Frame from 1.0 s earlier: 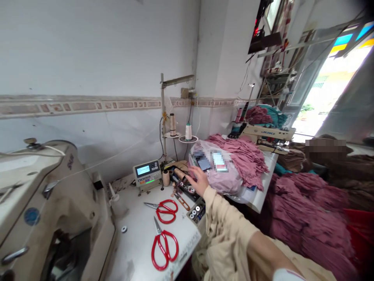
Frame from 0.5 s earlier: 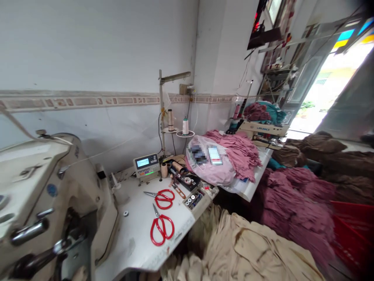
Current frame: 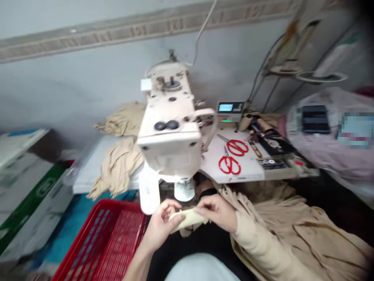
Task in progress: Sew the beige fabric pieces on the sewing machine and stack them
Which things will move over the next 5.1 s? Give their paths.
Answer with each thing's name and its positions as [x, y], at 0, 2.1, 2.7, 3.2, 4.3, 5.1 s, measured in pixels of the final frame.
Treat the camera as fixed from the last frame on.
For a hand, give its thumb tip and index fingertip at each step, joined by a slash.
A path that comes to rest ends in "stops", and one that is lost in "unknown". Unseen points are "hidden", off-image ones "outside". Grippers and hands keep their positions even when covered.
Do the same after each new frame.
beige fabric garment piece: [189, 219] [181, 211] [179, 225] [186, 250] [184, 210] [181, 208]
left hand: [181, 216]/[179, 211] [166, 195]/[167, 200] [172, 233]/[171, 236] [185, 242]/[182, 244] unknown
right hand: [193, 210]/[195, 217] [204, 193]/[202, 190] [183, 225]/[179, 228] [186, 250]/[193, 249] [195, 186]/[198, 190] [194, 216]/[195, 218]

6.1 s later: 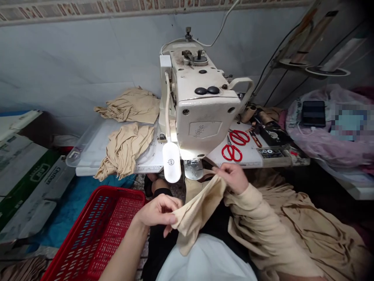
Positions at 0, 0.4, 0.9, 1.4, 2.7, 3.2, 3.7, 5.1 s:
beige fabric garment piece: [196, 212] [197, 215] [198, 204] [190, 200] [192, 192] [197, 184] [193, 184] [197, 200]
left hand: [177, 219]/[180, 223] [191, 198]/[190, 200] [191, 199]/[187, 209] [184, 188]/[186, 182] [185, 175]/[184, 180] unknown
right hand: [213, 170]/[221, 178] [198, 205]/[203, 210] [202, 203]/[198, 191] [199, 186]/[200, 193] [203, 173]/[207, 182] [210, 162]/[210, 169] [210, 170]/[208, 171] [202, 188]/[203, 193]

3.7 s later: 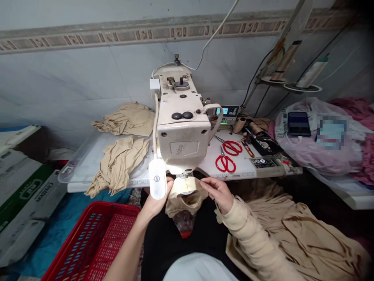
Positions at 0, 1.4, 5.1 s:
beige fabric garment piece: [185, 198] [188, 216] [163, 231]
right hand: [201, 183]/[201, 184] [193, 203]/[195, 209] [182, 249]/[172, 223]

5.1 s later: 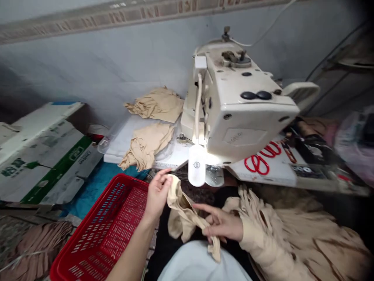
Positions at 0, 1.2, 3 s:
beige fabric garment piece: [186, 215] [152, 141] [152, 141]
left hand: [173, 178]/[170, 170] [216, 206]/[210, 212] unknown
right hand: [204, 235]/[192, 209] [221, 214]/[218, 213] [232, 174]/[229, 173]

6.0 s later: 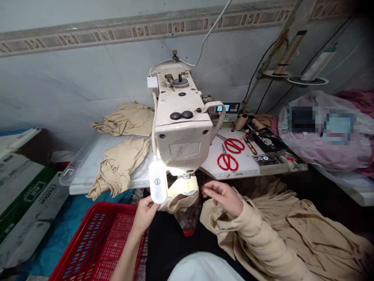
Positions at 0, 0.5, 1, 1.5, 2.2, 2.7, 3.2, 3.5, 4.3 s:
beige fabric garment piece: [182, 197] [185, 216] [195, 227] [196, 224] [189, 223] [192, 222] [187, 218] [186, 210] [191, 198]
left hand: [162, 197]/[160, 206] [183, 226]/[179, 232] [167, 222]/[169, 223] [174, 220]/[173, 224] [185, 221]/[183, 224] [184, 207]/[181, 218] [177, 205]/[181, 202] [176, 195]/[178, 197] unknown
right hand: [203, 191]/[201, 190] [177, 218]/[176, 225] [215, 191]/[224, 200] [201, 213]/[203, 219] [191, 222]/[192, 221] [193, 212]/[195, 217] [191, 201]/[193, 209] [193, 192]/[196, 200] [199, 179]/[204, 185]

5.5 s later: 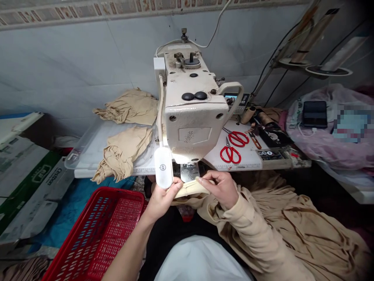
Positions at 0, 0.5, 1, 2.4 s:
beige fabric garment piece: [191, 196] [191, 189] [191, 185] [193, 206]
right hand: [198, 179]/[203, 187] [202, 167]/[205, 174] [204, 168]/[205, 173] [198, 197]/[199, 202]

